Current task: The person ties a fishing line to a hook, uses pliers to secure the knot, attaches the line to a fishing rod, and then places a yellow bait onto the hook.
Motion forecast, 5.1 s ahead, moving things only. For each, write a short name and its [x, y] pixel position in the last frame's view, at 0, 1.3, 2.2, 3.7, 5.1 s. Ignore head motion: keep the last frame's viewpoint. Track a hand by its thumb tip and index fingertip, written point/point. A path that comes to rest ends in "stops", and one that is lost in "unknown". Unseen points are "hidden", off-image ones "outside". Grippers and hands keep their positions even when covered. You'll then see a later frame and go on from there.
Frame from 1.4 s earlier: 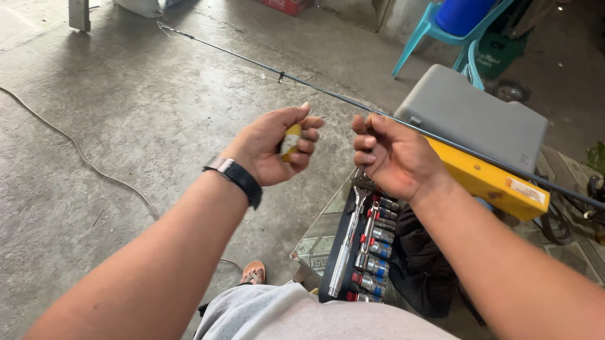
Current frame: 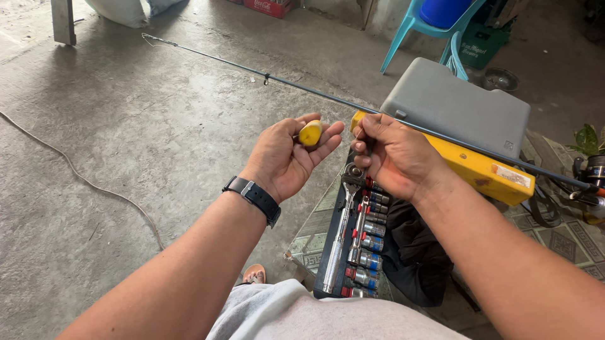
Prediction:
yellow and white bait float: [310, 133] [319, 139] [309, 158] [313, 141] [395, 197]
thin wire hook with fishing line: [360, 140] [358, 139] [334, 138] [364, 136] hidden
left hand: [301, 121]/[319, 115] [314, 129]/[331, 106] [303, 103]/[332, 126] [320, 137]/[331, 113] [421, 174]/[423, 177]
right hand: [368, 117]/[365, 125] [371, 115]/[366, 123] [346, 114]/[341, 119] [374, 100]/[370, 106] [474, 203]/[473, 182]

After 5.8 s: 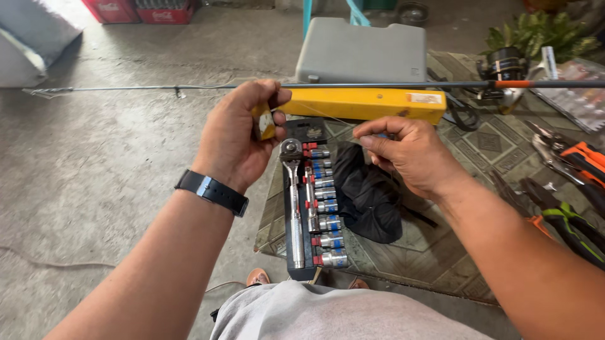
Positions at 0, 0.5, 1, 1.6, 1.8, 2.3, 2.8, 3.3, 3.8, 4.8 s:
yellow and white bait float: [264, 122] [298, 111] [298, 118] [283, 123] [287, 121] [299, 123] [298, 112] [293, 111] [297, 110] [298, 109]
thin wire hook with fishing line: [338, 134] [360, 162] [393, 159] [388, 158] [377, 151] [344, 131] [300, 105] [298, 126] [303, 121] hidden
left hand: [266, 84]/[272, 86] [299, 75]/[308, 76] [282, 80]/[309, 87] [269, 100]/[292, 85] [271, 97]/[294, 85] [285, 96]/[306, 88] [274, 88]/[293, 76] [263, 75]/[290, 69] [276, 80]/[295, 73] [261, 70]/[304, 74]
right hand: [364, 142]/[357, 137] [382, 173]/[375, 169] [417, 144]/[412, 147] [396, 152]/[390, 153] [384, 143]/[377, 135] [310, 119]/[306, 114] [308, 109]/[308, 114] [307, 109]/[307, 118] [308, 120]/[307, 126] [306, 105]/[310, 115]

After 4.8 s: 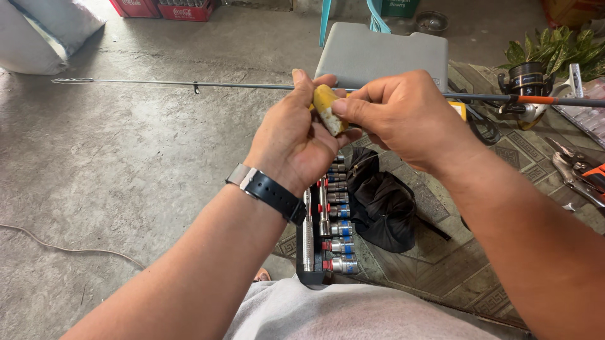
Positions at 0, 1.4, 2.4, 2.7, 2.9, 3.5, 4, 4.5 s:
yellow and white bait float: [329, 110] [340, 99] [339, 108] [338, 104] [339, 99] [321, 104] [312, 101] [310, 100]
left hand: [295, 69]/[336, 76] [333, 98]/[338, 79] [336, 114]/[341, 89] [333, 110]/[341, 84] [330, 106]/[340, 78] [295, 90]/[318, 95] [292, 88]/[313, 95] [287, 89]/[310, 95]
right hand: [339, 106]/[341, 116] [353, 93]/[365, 127] [350, 107]/[362, 131] [344, 106]/[349, 117] [343, 108]/[345, 109] [365, 92]/[354, 106] [362, 94]/[351, 107] [362, 90]/[349, 103]

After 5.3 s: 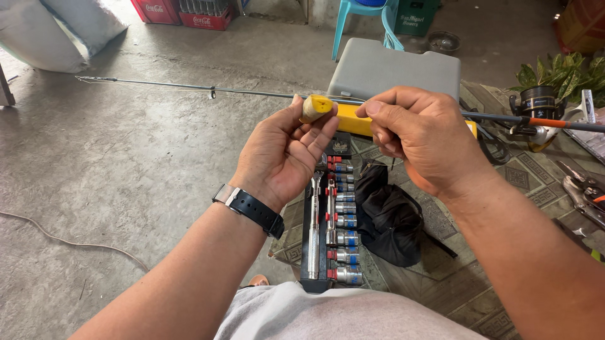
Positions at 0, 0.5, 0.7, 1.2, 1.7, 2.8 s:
yellow and white bait float: [316, 108] [313, 109] [314, 109] [323, 117] [334, 124] [337, 126]
thin wire hook with fishing line: [373, 151] [371, 155] [370, 155] [338, 106] hidden hidden
left hand: [295, 96]/[313, 103] [291, 99]/[310, 106] [293, 97]/[312, 107] [301, 96]/[322, 111] [317, 98]/[330, 103] [326, 111]/[338, 120]
right hand: [374, 106]/[361, 116] [370, 109]/[356, 119] [367, 110]/[354, 120] [335, 119]/[335, 109] [337, 129]/[345, 123] [344, 123]/[352, 128]

